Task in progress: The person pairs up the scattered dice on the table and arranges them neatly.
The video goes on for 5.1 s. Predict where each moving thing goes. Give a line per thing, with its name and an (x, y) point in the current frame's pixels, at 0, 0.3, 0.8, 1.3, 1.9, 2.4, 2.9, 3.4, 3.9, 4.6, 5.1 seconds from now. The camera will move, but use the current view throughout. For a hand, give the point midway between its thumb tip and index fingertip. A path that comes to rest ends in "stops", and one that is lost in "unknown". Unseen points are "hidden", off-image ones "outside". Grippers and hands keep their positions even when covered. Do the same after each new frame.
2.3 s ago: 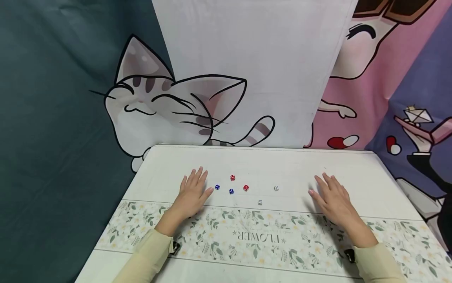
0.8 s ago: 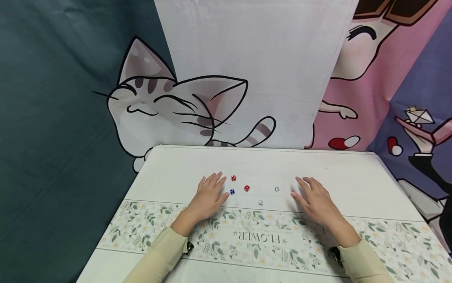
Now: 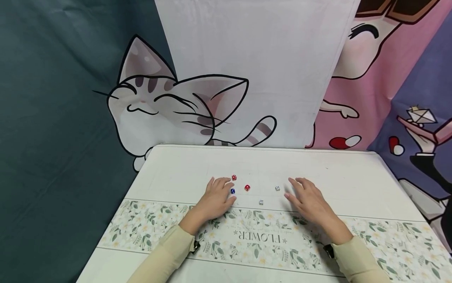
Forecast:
white die: (261, 202) (261, 202) (261, 202) (261, 202) (261, 202) (261, 202) (261, 203) (260, 208) (259, 214) (257, 224) (255, 230)
left hand: (234, 191) (239, 194) (248, 198) (255, 201) (258, 203) (258, 204) (258, 206) (258, 210) (255, 216) (253, 226) (251, 233)
right hand: (289, 188) (286, 188) (281, 190) (274, 195) (267, 203) (263, 204) (263, 204) (263, 210) (261, 216) (259, 226) (257, 232)

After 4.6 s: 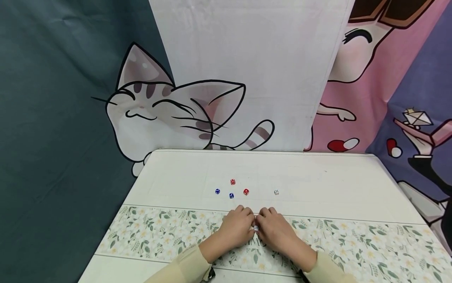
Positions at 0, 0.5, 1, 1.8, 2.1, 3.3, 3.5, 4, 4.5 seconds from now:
white die: (256, 228) (253, 235) stops
white die: (276, 192) (276, 192) (276, 192) (276, 192) (276, 192) (276, 192) (276, 192) (276, 196) (273, 209)
left hand: (252, 230) (250, 237) (249, 240) stops
right hand: (258, 230) (256, 236) (254, 240) (261, 222) (270, 204) (275, 195) (276, 195) (276, 199) (273, 211)

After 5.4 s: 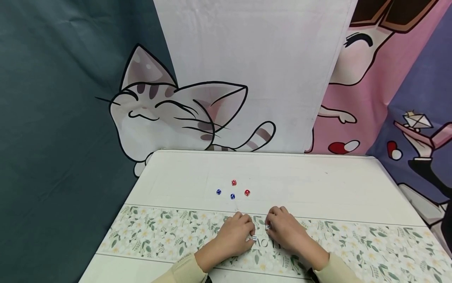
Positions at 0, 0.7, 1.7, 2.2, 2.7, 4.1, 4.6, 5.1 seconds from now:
white die: (267, 226) (263, 235) (260, 237) stops
left hand: (253, 242) (254, 241) (255, 240) (254, 241) (250, 233) (217, 193) stops
right hand: (267, 231) (263, 239) (260, 240) stops

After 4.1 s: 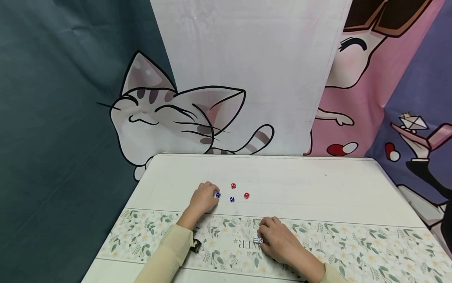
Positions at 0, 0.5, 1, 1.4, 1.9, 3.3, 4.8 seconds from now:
blue die: (218, 195) (218, 195) (219, 195) (221, 198) (225, 205) (243, 221) (261, 229)
left hand: (217, 196) (216, 197) (217, 198) (219, 201) (224, 207) (241, 223) (258, 231)
right hand: (260, 245) (260, 244) (260, 244) (260, 244) (260, 245) (260, 245) (265, 231)

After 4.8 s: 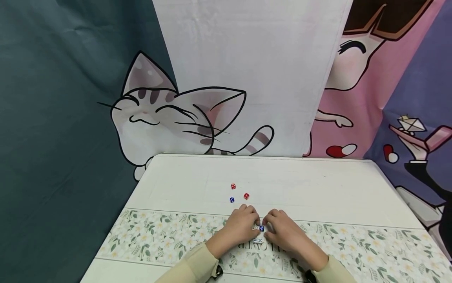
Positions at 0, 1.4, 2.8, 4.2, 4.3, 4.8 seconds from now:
blue die: (232, 200) (232, 200) (241, 213) (254, 226) stops
left hand: (258, 231) (229, 202) (240, 215) (253, 228) stops

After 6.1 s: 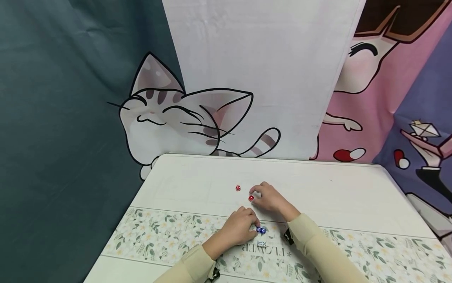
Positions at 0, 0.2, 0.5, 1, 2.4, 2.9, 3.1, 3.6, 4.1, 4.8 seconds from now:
red die: (251, 198) (251, 198) (251, 198) (252, 200) (265, 218) stops
left hand: (257, 233) (257, 233) (257, 233) (258, 233) (257, 233) (256, 232) (252, 226) (241, 199) (237, 190) (237, 191)
right hand: (251, 199) (252, 201) (251, 201) (253, 203) (266, 221) stops

